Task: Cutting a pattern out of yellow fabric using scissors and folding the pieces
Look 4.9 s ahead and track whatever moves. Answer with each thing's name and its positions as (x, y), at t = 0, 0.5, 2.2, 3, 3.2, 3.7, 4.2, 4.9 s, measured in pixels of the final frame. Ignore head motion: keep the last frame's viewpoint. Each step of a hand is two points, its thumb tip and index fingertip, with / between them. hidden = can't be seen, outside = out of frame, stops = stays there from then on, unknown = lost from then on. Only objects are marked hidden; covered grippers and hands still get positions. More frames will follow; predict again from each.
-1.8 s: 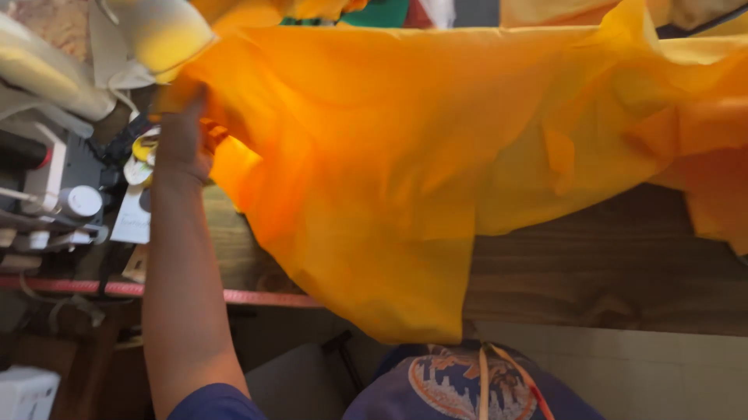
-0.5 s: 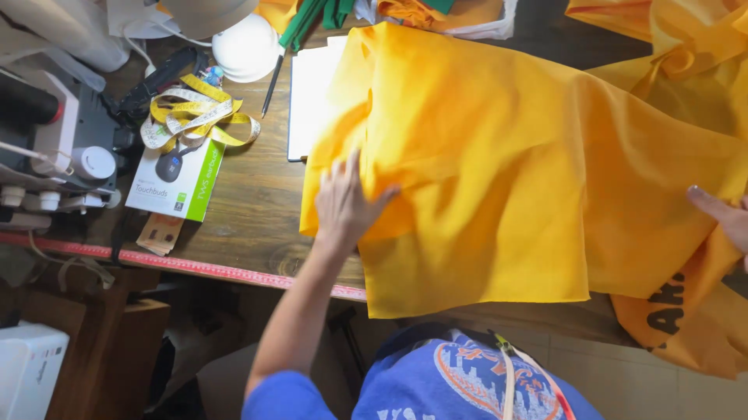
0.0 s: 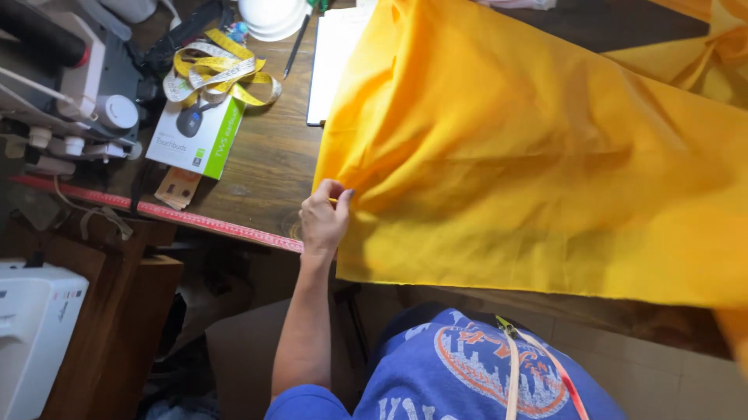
large yellow fabric: (526, 163) (430, 145) (462, 143) stops
orange CLARA pattern piece: hidden (606, 200) (595, 147) (580, 148) (572, 156) (579, 174) (573, 187) (581, 188)
left hand: (349, 192)/(343, 193) (348, 179)/(329, 167) (558, 343)/(596, 314) (505, 206)/(499, 179) (474, 191)/(477, 178) (470, 210)/(476, 202) (460, 216)/(461, 211) (475, 236)/(474, 211)

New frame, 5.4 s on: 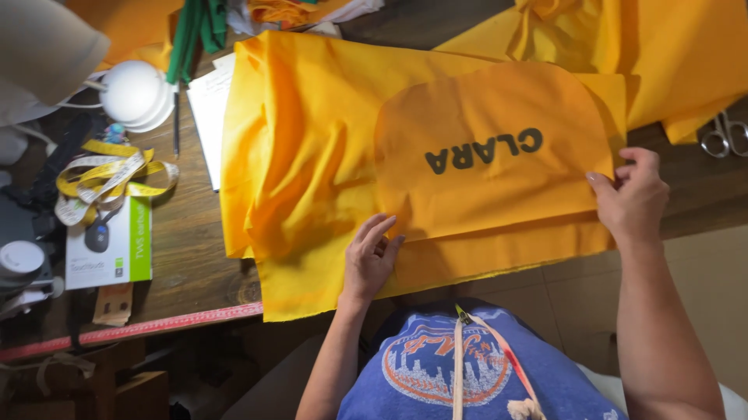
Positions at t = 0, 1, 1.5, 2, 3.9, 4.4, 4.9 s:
large yellow fabric: (345, 169) (275, 134) (297, 175) (372, 147) (454, 6) outside (497, 75)
orange CLARA pattern piece: (491, 157) (386, 200) (506, 173) (717, 228) hidden outside (711, 133)
left hand: (399, 237)/(396, 222) (132, 206)/(137, 209) (140, 252)/(137, 268) (482, 192)/(444, 109) outside outside (485, 169)/(486, 119)
right hand: (591, 174)/(624, 156) (465, 175)/(500, 138) (637, 135)/(635, 103) (640, 129)/(668, 89) unknown

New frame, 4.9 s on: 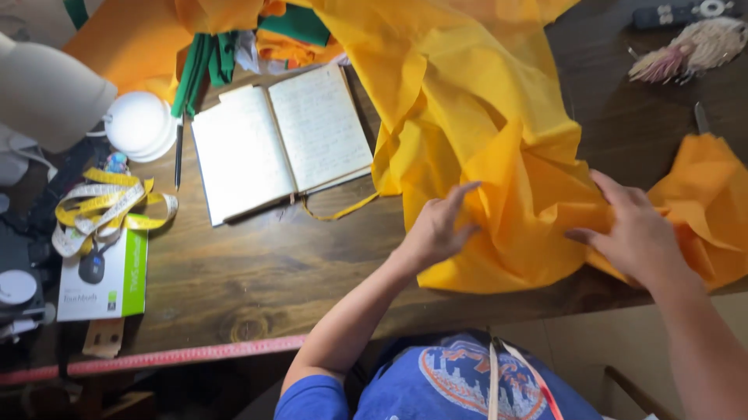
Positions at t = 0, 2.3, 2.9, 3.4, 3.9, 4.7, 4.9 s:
large yellow fabric: (491, 152) (483, 177) (526, 178) (483, 159) stops
orange CLARA pattern piece: (701, 210) (624, 106) (446, 229) (452, 234) (480, 224) (494, 274) (507, 269)
left hand: (478, 228)/(480, 182) (495, 343)/(500, 294) (398, 297)/(375, 283) (395, 270)/(359, 240) (371, 240)/(363, 246) (395, 327)/(387, 307) (394, 302)/(383, 282)
right hand: (569, 231)/(597, 173) (638, 174)/(608, 172) (454, 292)/(475, 241) (520, 270)/(545, 238) (612, 226)/(619, 227) (593, 229)/(621, 215) (614, 217)/(632, 216)

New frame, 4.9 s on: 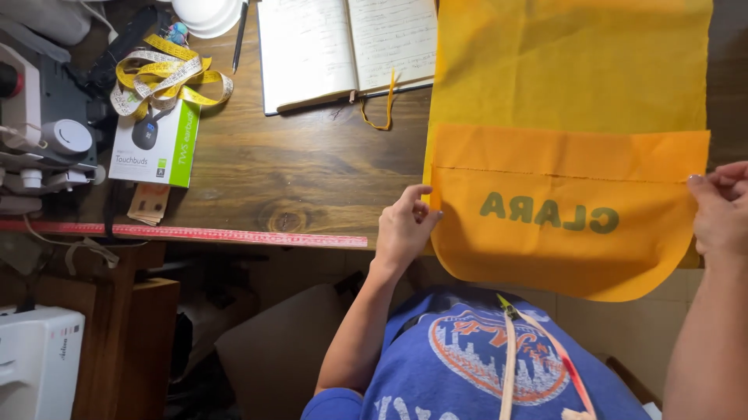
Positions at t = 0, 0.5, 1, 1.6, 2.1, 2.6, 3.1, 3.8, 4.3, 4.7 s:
large yellow fabric: (570, 82) (570, 82) (570, 82) (570, 82) (570, 82) (560, 43) outside (580, 45) (578, 66) (580, 76)
orange CLARA pattern piece: (561, 208) (553, 200) (558, 195) (549, 203) (545, 185) (545, 184) (551, 125) (567, 119) (564, 145) (568, 167)
left hand: (438, 214)/(429, 192) (438, 194)/(439, 158) (440, 153)/(446, 154) (450, 118)/(447, 122) (454, 93)/(427, 54) (453, 105)/(431, 69) (464, 22)/(455, 3) (475, 193)/(469, 161) (471, 216)/(462, 214) (470, 240)/(464, 232)
right hand: (697, 172)/(721, 172) (676, 195)/(680, 161) (692, 156)/(676, 148) (677, 165)/(673, 157) (675, 118)/(707, 117) (658, 111)/(678, 118) (684, 24)/(697, 31) (641, 182)/(674, 171) (644, 206)/(677, 193) (644, 241)/(681, 223)

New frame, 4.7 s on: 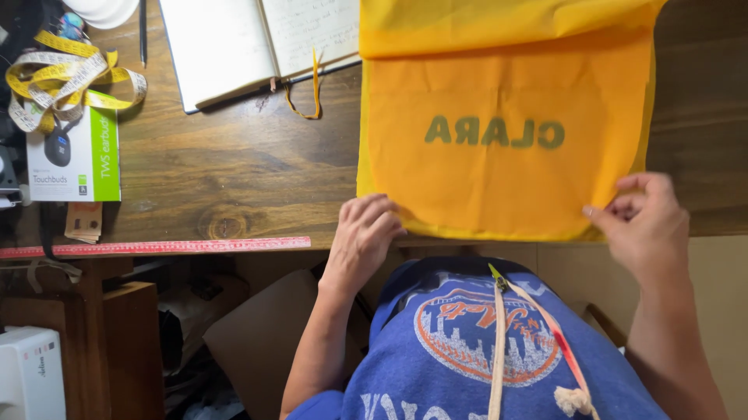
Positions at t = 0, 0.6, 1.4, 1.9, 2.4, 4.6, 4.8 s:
large yellow fabric: (508, 35) (511, 44) (506, 95) (505, 81) (513, 34) outside outside
orange CLARA pattern piece: (503, 140) (503, 176) (494, 225) (497, 220) (498, 201) outside outside
left hand: (406, 230)/(397, 223) (399, 246)/(418, 238) (393, 284)/(409, 280) (396, 279)/(403, 280) (401, 278)/(405, 279) outside outside
right hand: (585, 210)/(622, 189) (637, 251)/(592, 236) (565, 217)/(551, 198) (561, 154)/(552, 135) (530, 139)/(523, 126) unknown

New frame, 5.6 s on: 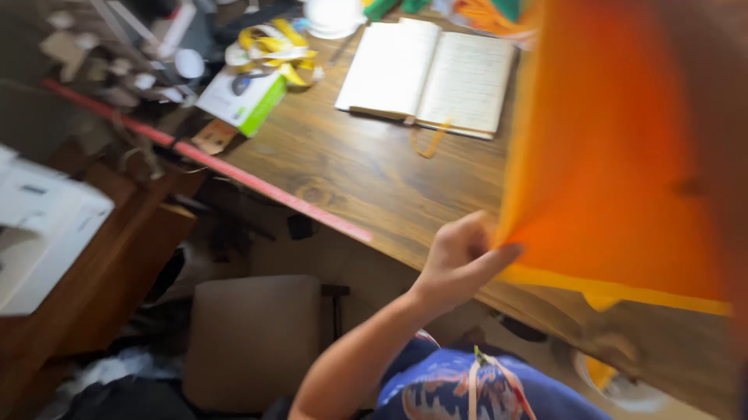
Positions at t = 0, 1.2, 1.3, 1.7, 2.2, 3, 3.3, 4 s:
large yellow fabric: (608, 292) (577, 105) (596, 104) (591, 76) (591, 76) (619, 53) (580, 59) (644, 60)
orange CLARA pattern piece: (619, 163) (517, 214) (536, 215) (529, 195) (541, 197) stops
open notebook: (427, 77) (427, 77) (427, 77) (427, 70) (415, 62) (409, 74) stops
left hand: (518, 245)/(481, 258) (440, 273)/(454, 217) (463, 261)/(480, 221) (480, 102)/(493, 85) (491, 84)/(500, 55) (510, 82)/(509, 72) (455, 131)/(446, 128) (512, 55)/(503, 60)
right hand: (506, 29)/(506, 30) (681, 194)/(690, 175) (714, 161)/(707, 155) (495, 194)/(529, 158) (494, 209)/(536, 169) (696, 77)/(743, 76) (638, 39)/outside outside

